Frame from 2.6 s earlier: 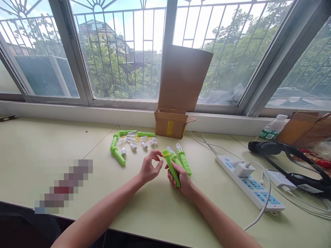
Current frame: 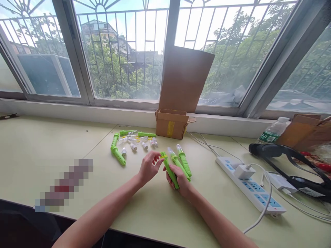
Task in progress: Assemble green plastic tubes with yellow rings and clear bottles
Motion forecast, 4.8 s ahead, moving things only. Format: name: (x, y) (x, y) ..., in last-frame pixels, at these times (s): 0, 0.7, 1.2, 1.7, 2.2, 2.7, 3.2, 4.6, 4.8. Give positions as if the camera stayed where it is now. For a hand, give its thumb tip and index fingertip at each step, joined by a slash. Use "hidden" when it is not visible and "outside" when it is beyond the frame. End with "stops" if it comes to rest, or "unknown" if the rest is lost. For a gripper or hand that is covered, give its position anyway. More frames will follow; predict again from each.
green plastic tube: (170, 169) (168, 169) (169, 166) (167, 165) (164, 159) stops
yellow ring: (163, 158) (163, 158) (166, 157) (163, 155) (160, 151) (161, 152) (162, 152) (160, 152) (159, 153)
white plug with red tip: (145, 146) (145, 146) (145, 146) (145, 146) (146, 145) (147, 145) (147, 144) (155, 143) (155, 144)
left hand: (163, 160)/(161, 158) (149, 154)/(148, 151) (151, 157)/(149, 151) (153, 157)/(152, 150) (150, 149)/(149, 142) (151, 150)/(150, 149) (149, 150)/(150, 148) (154, 141)/(152, 136) (155, 142)/(152, 137)
right hand: (169, 164)/(164, 170) (169, 164)/(164, 170) (168, 165)/(168, 170) (164, 162)/(166, 167) (161, 158)/(163, 161) (162, 160)/(164, 162) (163, 160)/(164, 162) (162, 161)/(162, 159) (161, 161)/(162, 160)

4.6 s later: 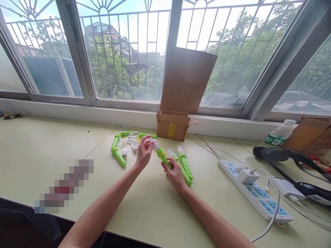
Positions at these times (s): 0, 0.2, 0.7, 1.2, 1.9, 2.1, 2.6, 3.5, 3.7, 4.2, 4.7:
white plug with red tip: (155, 144) (155, 144) (155, 144) (155, 144) (155, 144) (155, 144) (155, 144) (155, 144) (155, 144) (161, 140) (161, 140)
left hand: (155, 143)/(153, 138) (155, 143)/(153, 138) (160, 148)/(157, 141) (158, 147)/(155, 141) (158, 147)/(155, 142) (158, 147)/(155, 142) (158, 147)/(155, 142) (150, 153)/(148, 144) (150, 154)/(148, 144) (150, 153)/(148, 145) (149, 149)/(151, 139)

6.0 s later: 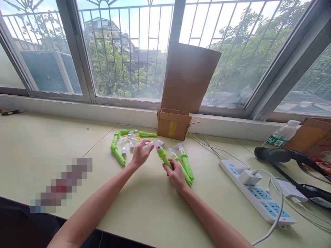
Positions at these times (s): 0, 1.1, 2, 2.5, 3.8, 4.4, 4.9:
yellow ring: (162, 154) (157, 159) (157, 158) (156, 158) (156, 158) (156, 159) (159, 157)
white plug with red tip: (159, 148) (153, 153) (152, 153) (151, 153) (150, 153) (151, 154) (154, 152)
small clear bottle: (151, 144) (149, 148) (147, 148) (147, 149) (146, 149) (147, 150) (150, 148)
left hand: (153, 145)/(151, 142) (156, 152)/(154, 151) (154, 151)/(152, 151) (154, 152)/(151, 153) (153, 151)/(150, 152) (154, 151)/(152, 154) (155, 149)/(152, 151)

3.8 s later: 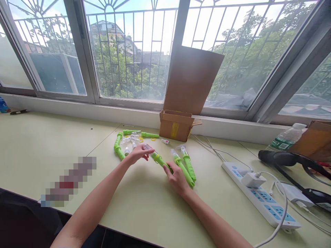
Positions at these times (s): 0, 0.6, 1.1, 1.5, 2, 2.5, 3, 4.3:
small clear bottle: (148, 149) (150, 151) (153, 149) (151, 150) (153, 149) (154, 150) (154, 148) (155, 148)
left hand: (155, 151)/(153, 153) (156, 152)/(154, 154) (157, 150)/(155, 152) (156, 148)/(155, 152) (156, 148)/(156, 151) (155, 149)/(157, 149) stops
right hand: (164, 167)/(163, 167) (163, 168)/(164, 167) (165, 166)/(165, 165) (165, 166)/(164, 170) (165, 166)/(165, 164) (165, 165)/(165, 173) (166, 166)/(167, 161) (165, 164)/(164, 172)

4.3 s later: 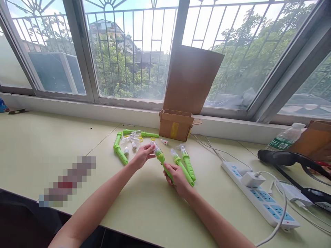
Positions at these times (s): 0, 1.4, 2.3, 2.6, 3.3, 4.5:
green plastic tube: (165, 167) (163, 171) (156, 168) (156, 171) (160, 167) (158, 174)
yellow ring: (161, 158) (158, 161) (152, 162) (151, 162) (154, 162) (154, 166)
white plug with red tip: (158, 152) (154, 155) (148, 156) (147, 157) (150, 157) (151, 159)
small clear bottle: (155, 147) (152, 151) (146, 153) (146, 153) (147, 154) (149, 155)
left hand: (156, 146)/(158, 148) (156, 146)/(155, 145) (147, 137)/(146, 151) (147, 137)/(147, 151) (145, 138)/(148, 151) (147, 138)/(150, 152)
right hand: (165, 164)/(164, 172) (163, 165)/(158, 171) (155, 172)/(156, 179) (156, 171)/(154, 175) (159, 172)/(158, 171) (152, 178)/(159, 183)

